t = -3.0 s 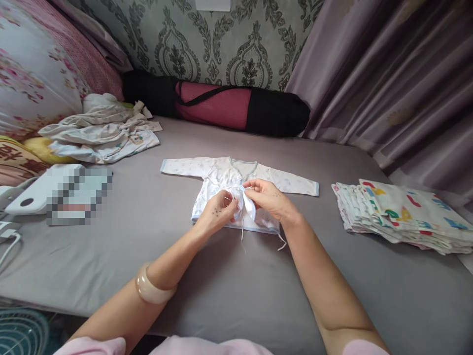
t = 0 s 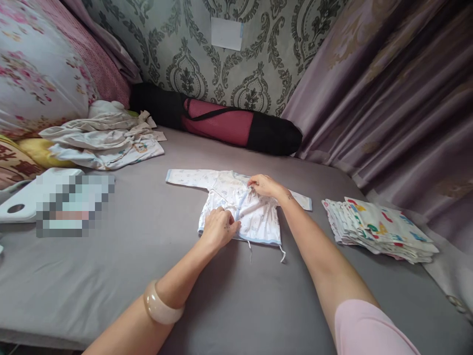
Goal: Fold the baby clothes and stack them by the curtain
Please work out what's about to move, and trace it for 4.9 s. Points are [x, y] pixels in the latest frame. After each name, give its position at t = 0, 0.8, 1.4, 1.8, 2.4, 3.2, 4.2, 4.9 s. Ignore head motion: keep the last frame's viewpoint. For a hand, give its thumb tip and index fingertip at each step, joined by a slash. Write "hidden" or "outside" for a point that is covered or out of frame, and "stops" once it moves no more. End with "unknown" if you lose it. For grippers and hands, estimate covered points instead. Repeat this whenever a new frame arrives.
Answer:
left hand: [237, 223]/[233, 227] [232, 225]/[231, 223] [244, 232]/[242, 210] [237, 224]/[240, 211] [220, 208]/[220, 202] [205, 227]/[196, 233] [198, 216]/[190, 225] [227, 222]/[230, 221]
right hand: [253, 186]/[247, 187] [252, 189]/[247, 187] [249, 208]/[249, 192] [251, 244]/[245, 220] [264, 246]/[250, 234] [215, 220]/[209, 204] [204, 266]/[194, 248] [244, 178]/[241, 185]

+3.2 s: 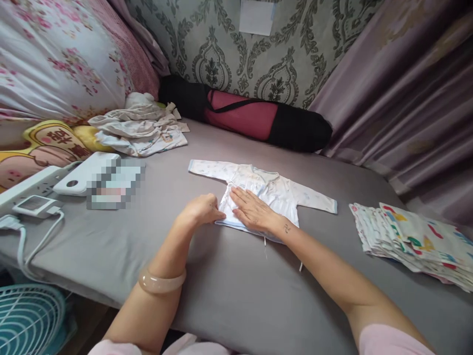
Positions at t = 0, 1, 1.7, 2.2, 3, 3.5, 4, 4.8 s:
left hand: [223, 218]/[215, 222] [217, 206]/[209, 214] [245, 215]/[248, 215] [244, 214]/[243, 219] stops
right hand: [233, 212]/[228, 196] [222, 254]/[213, 237] [264, 173]/[260, 180] [255, 174]/[255, 176] [249, 172]/[249, 163] [275, 180]/[269, 180] [283, 179]/[279, 176] [257, 187]/[265, 178]

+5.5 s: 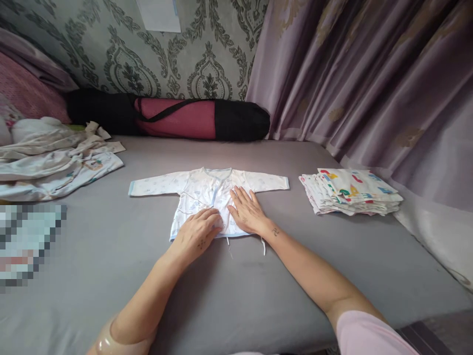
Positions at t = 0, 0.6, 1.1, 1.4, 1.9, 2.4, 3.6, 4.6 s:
white baby shirt with blue trim: [214, 201] [214, 201] [214, 201] [214, 201] [215, 200] [217, 201] [226, 203] [219, 203]
left hand: [219, 227]/[221, 223] [210, 221]/[211, 224] [209, 223]/[222, 205] [212, 217]/[219, 204] [218, 211]/[219, 205] [243, 180]/[244, 180] unknown
right hand: [229, 206]/[230, 191] [217, 219]/[218, 199] [217, 219]/[216, 202] [261, 170]/[255, 171] [285, 178]/[285, 177] [284, 179]/[284, 174] [251, 157]/[251, 152] [256, 164]/[250, 160]

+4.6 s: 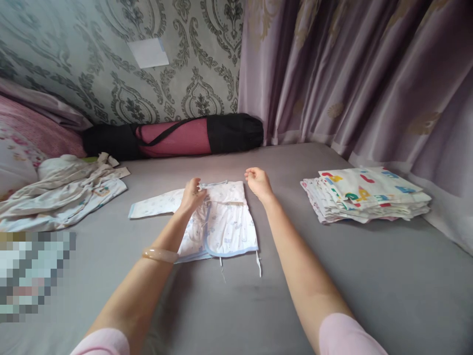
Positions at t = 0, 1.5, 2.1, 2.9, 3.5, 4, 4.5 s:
white baby shirt with blue trim: [217, 218] [215, 218] [215, 218] [215, 215] [205, 218] [195, 222] [212, 221]
left hand: [205, 189]/[203, 179] [169, 210]/[170, 200] [157, 209]/[160, 199] [143, 207]/[131, 210] [132, 195]/[131, 198] [146, 179]/[148, 186] [187, 179]/[197, 180]
right hand: [250, 174]/[244, 171] [222, 194]/[230, 183] [202, 200]/[210, 188] [178, 203]/[187, 190] [178, 203]/[187, 190] unknown

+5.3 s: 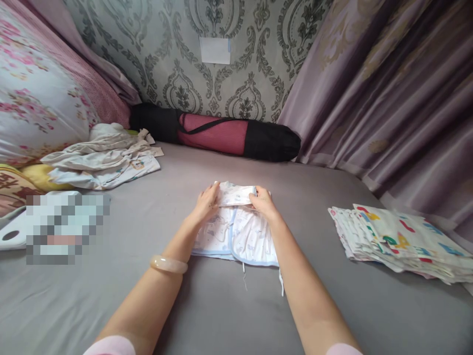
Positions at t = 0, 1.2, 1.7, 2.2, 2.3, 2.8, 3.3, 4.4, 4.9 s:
left hand: [216, 203]/[220, 183] [222, 200]/[228, 188] [225, 200]/[224, 190] [223, 200]/[224, 192] [220, 200]/[222, 193] [212, 196]/[215, 189] [211, 196]/[215, 190] [202, 190]/[207, 187] [207, 191]/[210, 188]
right hand: [250, 195]/[246, 190] [226, 203]/[224, 191] [234, 200]/[238, 189] [240, 198]/[247, 190] [241, 196]/[247, 190] [251, 186]/[260, 181] [240, 185]/[249, 178] [207, 193]/[216, 182] [229, 197]/[228, 186]

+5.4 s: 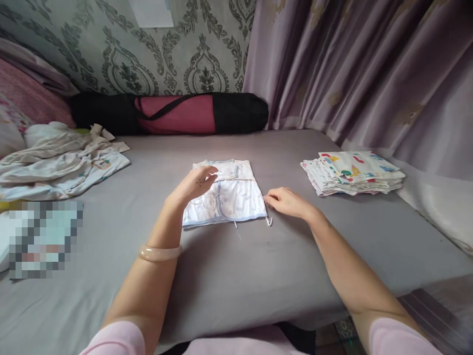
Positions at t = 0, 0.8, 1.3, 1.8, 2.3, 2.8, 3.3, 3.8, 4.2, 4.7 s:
white baby shirt with blue trim: [224, 191] [225, 191] [225, 191] [225, 191] [225, 191] [224, 191] [228, 213] [227, 196] stops
left hand: [216, 177]/[220, 174] [210, 212]/[216, 211] [197, 227]/[203, 222] [193, 220]/[202, 216] [190, 219]/[203, 214] [189, 223]/[202, 217] [183, 244]/[199, 242] [196, 188]/[202, 186] [199, 181]/[199, 177] [198, 182]/[198, 177]
right hand: [264, 199]/[266, 207] [263, 213]/[264, 222] [264, 215]/[262, 213] [269, 211]/[264, 213] [264, 211]/[244, 207] [273, 212]/[248, 209] [289, 234]/[258, 235] [265, 187]/[245, 183] [255, 178]/[250, 173] [257, 173]/[253, 176]

